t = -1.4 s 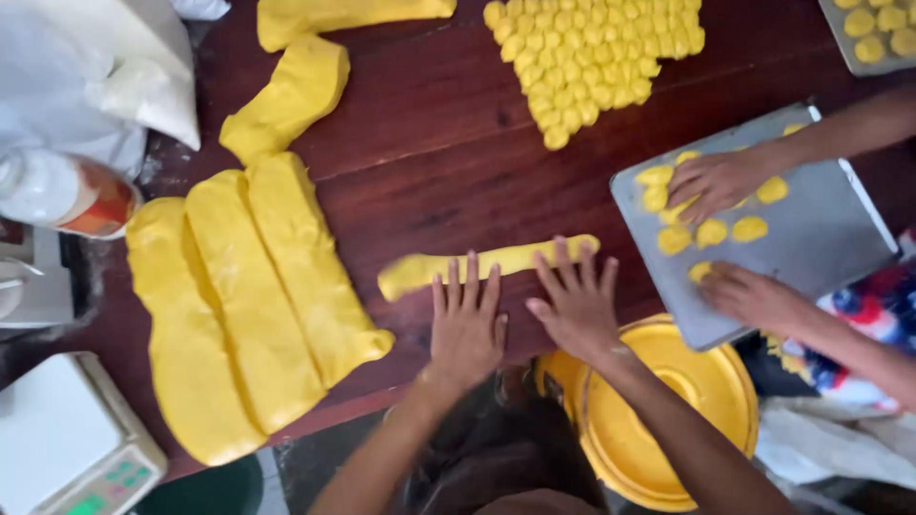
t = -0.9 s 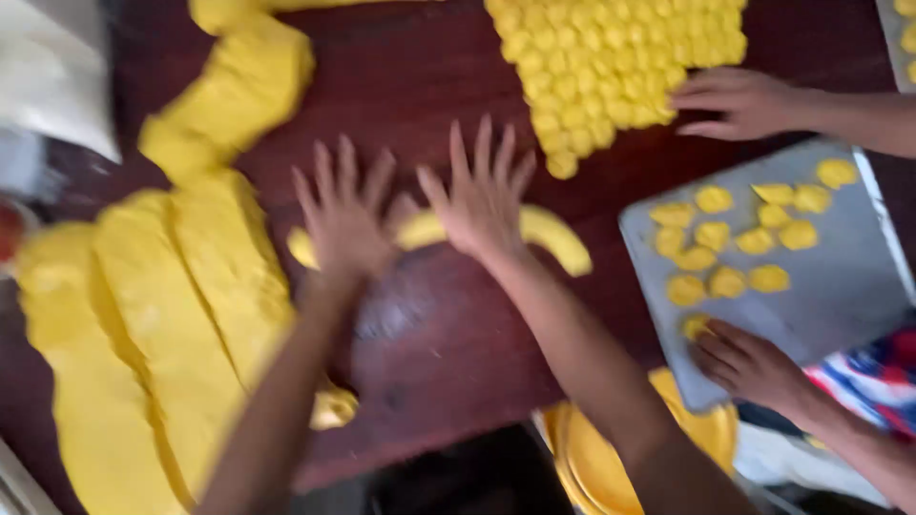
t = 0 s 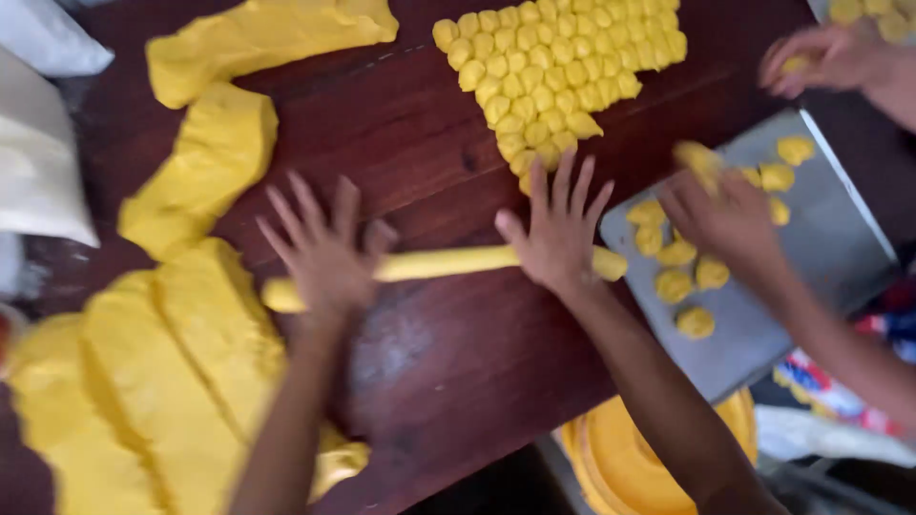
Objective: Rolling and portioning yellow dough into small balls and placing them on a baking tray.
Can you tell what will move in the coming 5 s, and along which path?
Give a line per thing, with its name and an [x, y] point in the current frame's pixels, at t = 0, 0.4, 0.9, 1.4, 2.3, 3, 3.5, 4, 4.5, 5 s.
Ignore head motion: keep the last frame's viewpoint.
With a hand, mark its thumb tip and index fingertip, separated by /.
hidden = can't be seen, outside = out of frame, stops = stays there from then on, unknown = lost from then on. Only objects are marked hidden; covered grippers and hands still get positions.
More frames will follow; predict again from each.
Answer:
long yellow dough rope: [447, 263] [471, 330] [449, 311] [439, 265] [458, 410] [430, 449] [366, 360] [390, 347] [470, 407] [354, 357]
small yellow dough ball: hidden hidden hidden hidden hidden [611, 365] [468, 75] [455, 12] stops
small yellow dough ball: hidden hidden hidden hidden hidden hidden hidden hidden [599, 427] [515, 143]
left hand: [380, 219]/[346, 174] [457, 342]/[436, 298] [450, 350]/[437, 300] [404, 203]/[379, 152] [473, 424]/[487, 353] outside/[606, 509] [444, 323]/[444, 308] [497, 292]/[479, 214] [556, 442]/[569, 428] [431, 328]/[433, 317]
right hand: [494, 218]/[533, 161] [538, 360]/[554, 302] [543, 356]/[573, 305] [529, 290]/[563, 233] [583, 394]/[610, 372] [589, 386]/[600, 383] [475, 71]/[486, 41] [503, 308]/[499, 265] [583, 419]/[597, 415] [512, 163]/[510, 132]

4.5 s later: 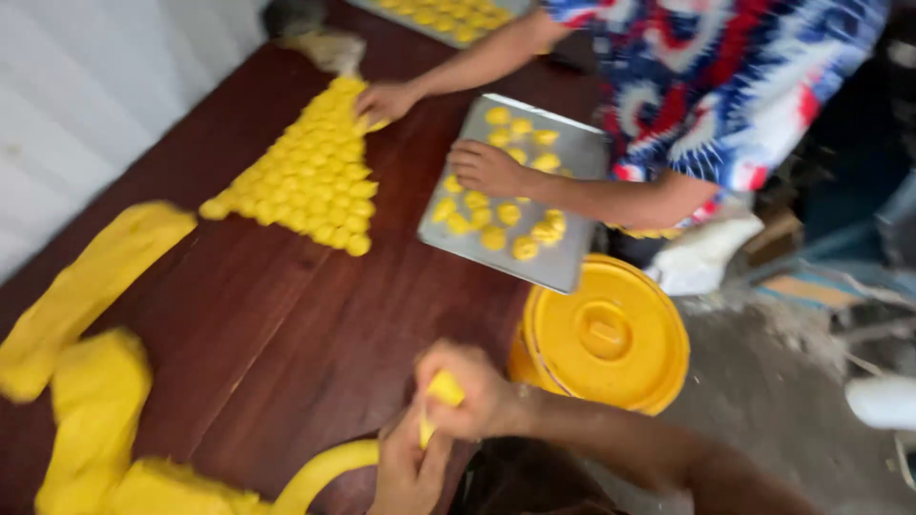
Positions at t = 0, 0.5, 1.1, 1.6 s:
long yellow dough rope: [355, 455] [286, 500] [254, 463] [238, 510]
small yellow dough ball: [445, 388] [281, 256] [195, 220] [195, 220]
left hand: [443, 424]/[444, 407] [336, 424]/[336, 415] [297, 364]/[276, 328] [343, 436]/[333, 411]
right hand: [429, 392]/[428, 381] [289, 268]/[269, 252] [289, 378]/[263, 338] [309, 424]/[300, 411]

